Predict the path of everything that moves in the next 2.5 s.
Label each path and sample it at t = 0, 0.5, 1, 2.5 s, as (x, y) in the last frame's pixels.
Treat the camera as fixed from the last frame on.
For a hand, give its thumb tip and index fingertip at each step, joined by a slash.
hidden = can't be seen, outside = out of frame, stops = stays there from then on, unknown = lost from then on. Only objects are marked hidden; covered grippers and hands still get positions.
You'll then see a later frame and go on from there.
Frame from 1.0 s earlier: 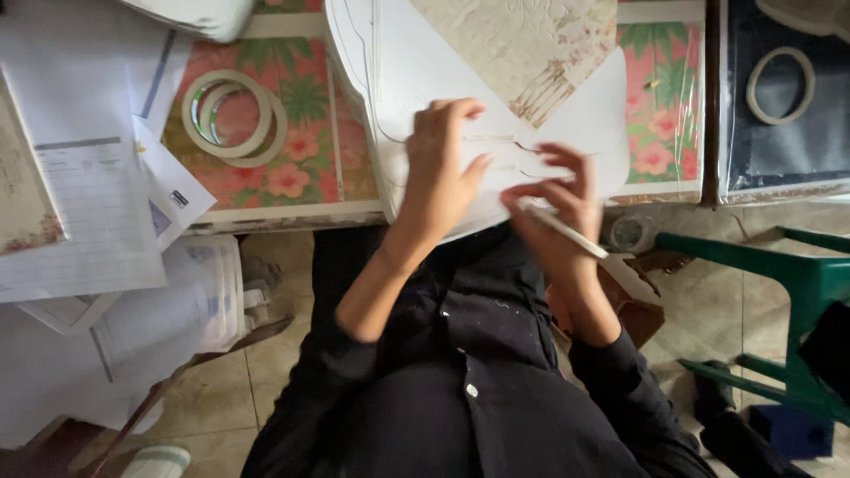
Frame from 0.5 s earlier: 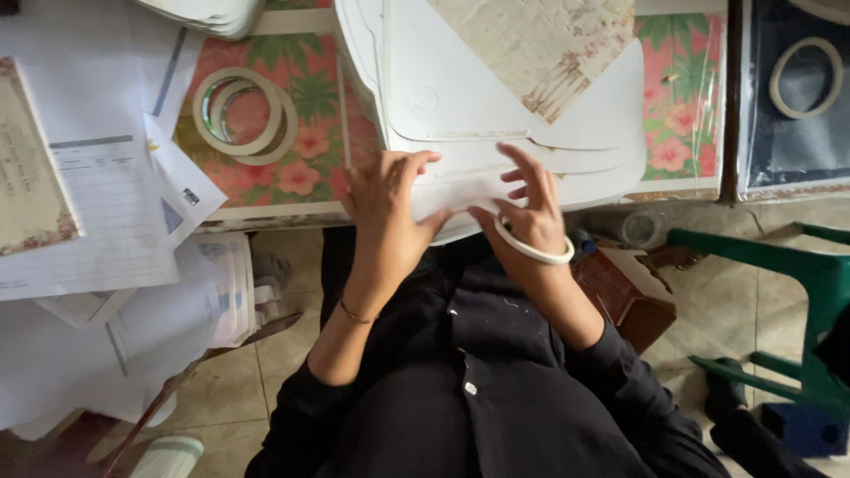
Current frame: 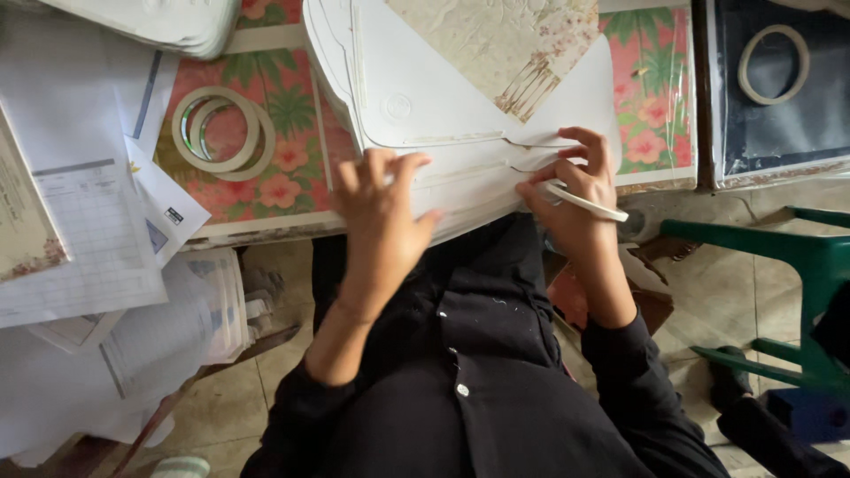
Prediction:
thin white tape roll: (583, 202) (577, 188) (575, 245) hidden
left hand: (438, 224)/(428, 170) (496, 180)/(496, 136) (498, 179)/(485, 135) (344, 196)/(317, 150)
right hand: (521, 194)/(538, 186) (528, 168)/(528, 163) (527, 205)/(527, 203) unknown

